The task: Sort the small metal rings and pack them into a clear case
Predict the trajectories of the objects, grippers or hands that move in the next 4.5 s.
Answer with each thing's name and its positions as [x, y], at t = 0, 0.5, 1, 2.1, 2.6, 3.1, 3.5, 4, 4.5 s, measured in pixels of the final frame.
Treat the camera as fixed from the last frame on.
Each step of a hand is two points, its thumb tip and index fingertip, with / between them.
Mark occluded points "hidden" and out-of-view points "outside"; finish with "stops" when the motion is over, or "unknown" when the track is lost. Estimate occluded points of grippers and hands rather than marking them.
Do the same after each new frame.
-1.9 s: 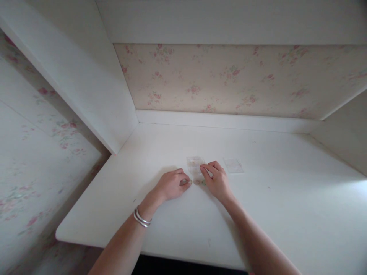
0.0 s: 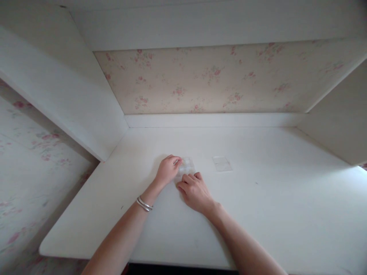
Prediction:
gold ring: [180, 179] [184, 174] [187, 164] stops
left hand: [181, 161]/[183, 161] [176, 172]/[177, 173] [176, 186]/[177, 187] [177, 168]/[179, 169] [180, 161]/[182, 161] [176, 172]/[177, 172] [179, 170]/[178, 165] [183, 170]/[184, 166] [183, 175]/[185, 174]
right hand: [181, 187]/[181, 190] [186, 176]/[183, 177] [188, 165]/[186, 165] [191, 171]/[189, 174] [188, 187]/[188, 187] [188, 186]/[186, 189] [189, 178]/[186, 179] [200, 164]/[197, 162] [199, 163]/[196, 161]

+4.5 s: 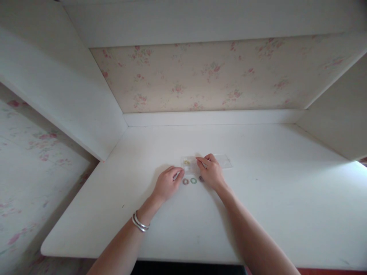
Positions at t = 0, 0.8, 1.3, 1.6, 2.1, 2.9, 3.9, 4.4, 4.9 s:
rose-gold ring: [185, 182] [187, 181] [186, 182] [186, 183] [187, 179] [187, 171] [195, 160] [193, 162] [193, 162]
left hand: [183, 172]/[185, 172] [187, 184]/[188, 184] [182, 172]/[182, 173] [182, 168]/[181, 168] [192, 158]/[193, 158] [179, 172]/[181, 173] [184, 183]/[184, 184] [183, 179]/[183, 180] [189, 161]/[188, 163]
right hand: [200, 161]/[196, 159] [203, 159]/[199, 158] [192, 175]/[189, 177] [189, 186]/[190, 189] [190, 185]/[192, 189] [192, 172]/[188, 174] [198, 161]/[194, 161] [201, 158]/[198, 158] [196, 170]/[192, 172]

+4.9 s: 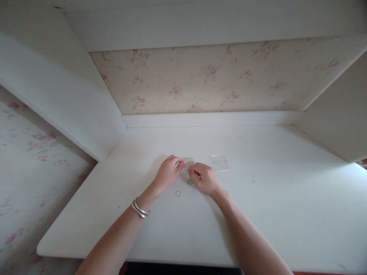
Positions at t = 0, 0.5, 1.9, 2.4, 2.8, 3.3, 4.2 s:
thin copper ring: [178, 193] [179, 192] [189, 160] hidden hidden hidden hidden
green ring: [190, 182] hidden [189, 182] [188, 181] [187, 181] [188, 181] [183, 172]
left hand: [184, 162]/[184, 164] [191, 157]/[190, 160] [186, 185]/[189, 184] [186, 185]/[188, 185] [185, 182]/[187, 181] [186, 181]/[187, 183] [182, 173]/[185, 172]
right hand: [191, 171]/[188, 173] [186, 194]/[188, 200] [193, 160]/[191, 162] [195, 160]/[194, 161] [193, 162]/[193, 163] [193, 163]/[191, 164] unknown

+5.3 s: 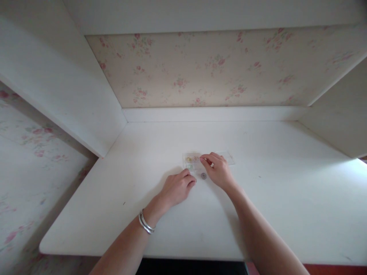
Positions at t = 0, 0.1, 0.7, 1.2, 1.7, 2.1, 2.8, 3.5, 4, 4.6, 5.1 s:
dark metal ring: [204, 176] [204, 176] [203, 175] [204, 175] [204, 176] [204, 176] [205, 176] [204, 176] [198, 166] stops
left hand: [194, 182]/[194, 184] [194, 182]/[194, 184] [188, 170]/[188, 171] [188, 167]/[188, 168] [189, 170]/[190, 168] [199, 180]/[201, 179] [205, 180]/[206, 180] [202, 175]/[203, 175] [197, 168]/[198, 165] [193, 171]/[196, 169] [201, 179]/[204, 179]
right hand: [202, 159]/[199, 160] [204, 158]/[200, 159] [207, 176]/[204, 177] [208, 178]/[204, 180] [209, 168]/[205, 168] [205, 165]/[201, 164] [209, 162]/[205, 162] [210, 163]/[206, 163] [207, 180]/[204, 180] [206, 175]/[205, 180] [207, 164]/[203, 164]

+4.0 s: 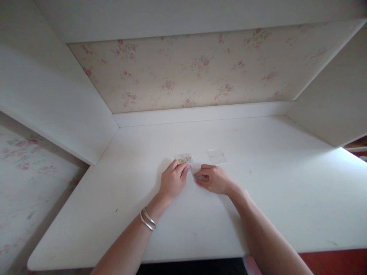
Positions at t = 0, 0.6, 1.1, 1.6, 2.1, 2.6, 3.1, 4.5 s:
left hand: [188, 168]/[189, 166] [185, 171]/[187, 170] [193, 179]/[196, 179] [198, 181]/[199, 180] [196, 179]/[197, 181] [195, 179]/[196, 180] [195, 179]/[195, 180] [189, 167]/[191, 166]
right hand: [198, 180]/[196, 180] [198, 175]/[197, 179] [197, 163]/[194, 164] [199, 161]/[196, 162] [198, 162]/[195, 164] [198, 163]/[195, 164] [197, 164]/[194, 165] [197, 177]/[194, 178]

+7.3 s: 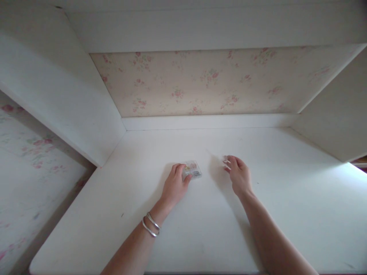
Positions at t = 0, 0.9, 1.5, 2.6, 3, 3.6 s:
clear compartment case: [191, 170] [196, 176] [197, 177] stops
clear plastic lid: [217, 157] [199, 171] [198, 173] stops
left hand: [189, 176]/[187, 166] [201, 186]/[191, 161] [200, 187]/[193, 167] [202, 189]/[194, 170] stops
right hand: [231, 157]/[226, 157] [212, 167]/[209, 167] [208, 173]/[205, 167] [209, 173]/[205, 168] stops

